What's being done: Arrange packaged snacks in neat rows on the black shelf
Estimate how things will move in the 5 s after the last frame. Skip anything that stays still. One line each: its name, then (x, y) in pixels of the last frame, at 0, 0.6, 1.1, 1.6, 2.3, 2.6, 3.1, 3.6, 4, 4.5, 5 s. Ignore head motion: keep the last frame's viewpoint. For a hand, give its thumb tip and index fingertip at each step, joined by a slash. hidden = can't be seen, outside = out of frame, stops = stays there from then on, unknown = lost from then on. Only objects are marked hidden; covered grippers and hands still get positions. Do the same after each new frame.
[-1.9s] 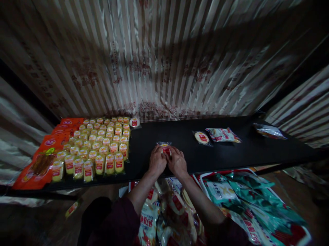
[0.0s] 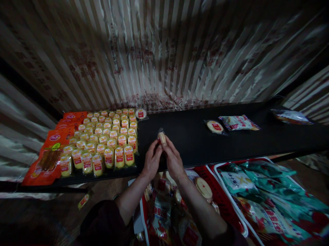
round white cake packet with red label: (162, 138) (156, 140) (154, 137) (155, 132) (153, 134) (152, 130) (150, 126) (147, 122) (145, 119) stops
left hand: (160, 146)/(160, 140) (155, 142)/(155, 141) (153, 140)/(155, 137) (153, 139)/(152, 131) (152, 143)/(152, 132) (153, 140)/(152, 128) (153, 136)/(150, 125) (152, 135)/(148, 123) (150, 133)/(146, 122) (148, 134)/(145, 124) (148, 134)/(145, 124)
right hand: (163, 144)/(163, 135) (162, 148)/(159, 140) (162, 144)/(158, 136) (158, 138)/(153, 134) (156, 134)/(158, 130) (157, 130)/(157, 129) (155, 127)/(154, 126) (152, 123)/(152, 120) (149, 121)/(149, 118) (149, 120)/(149, 118) (146, 121)/(149, 119)

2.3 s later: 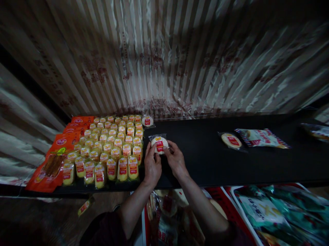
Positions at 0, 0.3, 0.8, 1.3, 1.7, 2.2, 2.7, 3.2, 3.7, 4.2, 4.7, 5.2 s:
round white cake packet with red label: (159, 145) (158, 141) (157, 136) (154, 131) (151, 128) stops
left hand: (158, 156)/(159, 144) (159, 152)/(159, 139) (159, 148)/(157, 135) (158, 146)/(155, 132) (156, 144)/(153, 132) (155, 144)/(151, 133) (155, 145)/(151, 133) (155, 146)/(151, 134) (157, 150)/(157, 137) (173, 198)/(181, 186) (172, 227)/(173, 196) (181, 235)/(177, 202)
right hand: (164, 146)/(165, 141) (165, 142)/(164, 139) (162, 137)/(161, 135) (159, 132)/(159, 129) (156, 129)/(156, 127) (155, 129)/(156, 126) (153, 130)/(155, 127) (153, 130)/(156, 128) (159, 136)/(160, 130) (182, 186)/(171, 177) (179, 210)/(175, 190) (182, 217)/(175, 199)

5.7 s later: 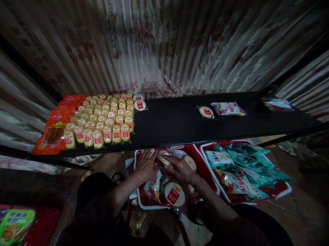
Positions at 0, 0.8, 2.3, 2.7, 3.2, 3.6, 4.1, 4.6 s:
round white cake packet with red label: (164, 157) (174, 154) (162, 144) (161, 138) (160, 129) (156, 126) (154, 121) (150, 124)
left hand: (155, 166)/(156, 153) (155, 165)/(159, 162) (160, 146)/(159, 144) (157, 139)/(156, 137) (154, 130)/(151, 129) (151, 129)/(149, 126) (156, 126)/(156, 120) (149, 124)/(152, 124)
right hand: (168, 165)/(162, 157) (179, 155)/(175, 152) (169, 138)/(167, 135) (168, 135)/(165, 134) (165, 131)/(163, 127) (160, 128)/(161, 123) (155, 129)/(156, 122) (150, 134)/(151, 124)

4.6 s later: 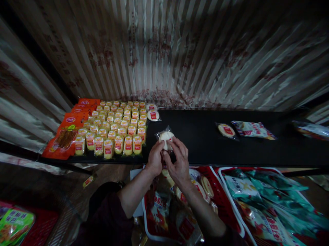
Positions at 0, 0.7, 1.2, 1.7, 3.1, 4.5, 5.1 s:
round white cake packet with red label: (167, 140) (169, 139) (167, 137) (168, 134) (164, 122) (155, 117) (154, 118)
left hand: (165, 141)/(168, 140) (161, 138)/(168, 135) (160, 135)/(167, 134) (162, 135)/(167, 134) (165, 134)/(163, 123) (159, 134)/(157, 122) (160, 134)/(158, 122)
right hand: (166, 152)/(167, 141) (173, 148)/(174, 141) (173, 147)/(169, 138) (166, 145)/(170, 136) (168, 126)/(169, 122) (160, 121)/(159, 117) (159, 120)/(161, 117)

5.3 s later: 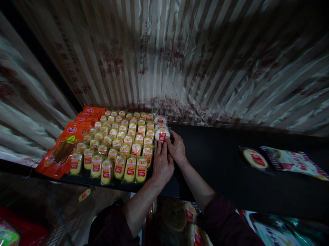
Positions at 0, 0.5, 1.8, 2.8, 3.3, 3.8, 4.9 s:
round white cake packet with red label: hidden hidden hidden hidden (180, 217) (179, 213) outside
left hand: (168, 157)/(166, 142) (168, 158)/(166, 142) (173, 172)/(178, 161) (172, 242)/(175, 207) (181, 234)/(181, 207) (181, 229)/(185, 214) outside/(184, 244)
right hand: (168, 137)/(170, 132) (168, 137)/(169, 132) (180, 160)/(174, 154) (179, 219)/(174, 204) (191, 218)/(186, 204) (191, 221)/(185, 207) (188, 239)/(183, 222)

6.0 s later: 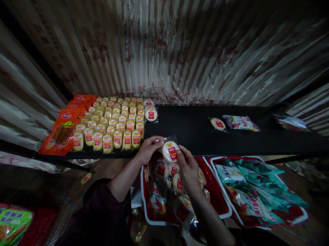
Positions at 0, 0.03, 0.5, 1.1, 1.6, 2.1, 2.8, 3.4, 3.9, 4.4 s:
round white cake packet with red label: (171, 152) (171, 151) (171, 142) (172, 135) (171, 132) (163, 130) (163, 130) (165, 129) (167, 127) (164, 125)
left hand: (166, 142)/(166, 141) (166, 141)/(165, 140) (166, 134)/(165, 133) (165, 136)/(161, 127) (167, 137)/(168, 131) (165, 134)/(165, 132) (160, 132)/(159, 130) (162, 132)/(163, 127) (164, 133)/(166, 128) (161, 135)/(164, 127)
right hand: (179, 151)/(178, 147) (178, 151)/(177, 146) (178, 143)/(178, 139) (178, 135)/(179, 132) (175, 134)/(176, 131) (171, 137)/(164, 131) (169, 136)/(171, 130) (169, 135)/(167, 128) (173, 129)/(168, 128) (169, 126)/(168, 125)

